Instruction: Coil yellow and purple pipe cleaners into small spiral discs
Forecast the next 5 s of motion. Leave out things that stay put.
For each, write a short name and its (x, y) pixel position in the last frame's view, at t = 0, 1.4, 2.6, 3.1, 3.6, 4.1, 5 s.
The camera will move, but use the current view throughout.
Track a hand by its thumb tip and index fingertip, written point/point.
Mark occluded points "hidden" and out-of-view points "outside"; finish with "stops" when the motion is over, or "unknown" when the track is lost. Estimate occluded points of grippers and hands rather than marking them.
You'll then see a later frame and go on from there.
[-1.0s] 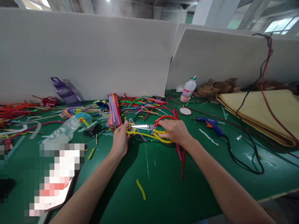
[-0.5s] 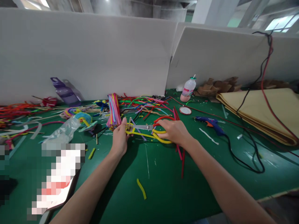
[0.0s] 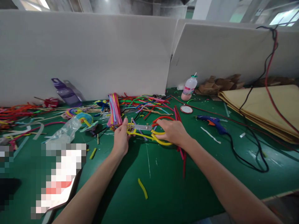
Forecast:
yellow and purple pipe cleaner spiral on a stick: (130, 128) (132, 128) (150, 129) (146, 129) (146, 129) (149, 131) (156, 123)
scissors with red and yellow handles: (155, 129) (163, 123) (174, 128) stops
left hand: (128, 119)/(133, 125) (135, 124)/(136, 123) (148, 129)/(150, 125) (147, 131)/(146, 128) (146, 131)/(143, 130) (146, 134)/(145, 136) (158, 137)/(161, 136)
right hand: (156, 135)/(157, 124) (163, 126)/(169, 122) (155, 129)/(157, 133) (151, 131)/(155, 136) (151, 131)/(155, 135) (153, 131)/(156, 136) (161, 122)/(160, 122)

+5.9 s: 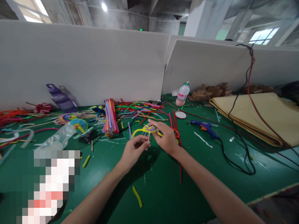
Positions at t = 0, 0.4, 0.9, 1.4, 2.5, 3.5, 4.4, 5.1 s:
yellow and purple pipe cleaner spiral on a stick: (149, 129) (145, 129) (142, 134) (141, 133) (141, 131) (135, 129) (125, 126) (133, 130)
scissors with red and yellow handles: (176, 135) (176, 135) (176, 135) (176, 135) (176, 135) (176, 135) (162, 122) (153, 131)
left hand: (150, 142)/(150, 141) (141, 137)/(141, 136) (130, 129)/(139, 128) (137, 133)/(136, 128) (139, 135)/(137, 129) (132, 131)/(132, 129) (121, 128)/(121, 125) (132, 133)/(131, 129)
right hand: (155, 131)/(148, 121) (155, 122)/(149, 126) (148, 138)/(144, 130) (146, 138)/(148, 139) (149, 133)/(148, 132) (163, 123)/(163, 116) (161, 129)/(164, 120) (153, 140)/(153, 126)

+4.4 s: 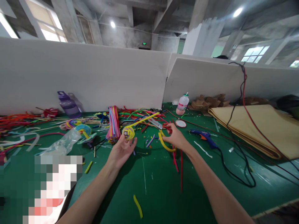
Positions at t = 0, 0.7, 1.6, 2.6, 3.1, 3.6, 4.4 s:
yellow and purple pipe cleaner spiral on a stick: (128, 133) (136, 137) (138, 137) (147, 145) (148, 146) (148, 147) (149, 150)
scissors with red and yellow handles: (164, 131) (156, 139) (158, 135) (170, 138) stops
left hand: (125, 134)/(125, 132) (135, 140)/(135, 136) (137, 141)/(137, 138) (147, 149)/(147, 146) stops
right hand: (162, 137)/(166, 128) (155, 147)/(155, 134) (156, 140)/(158, 134) (155, 141)/(155, 146) (153, 142)/(152, 145) (153, 144)/(153, 146) (155, 148)/(154, 148)

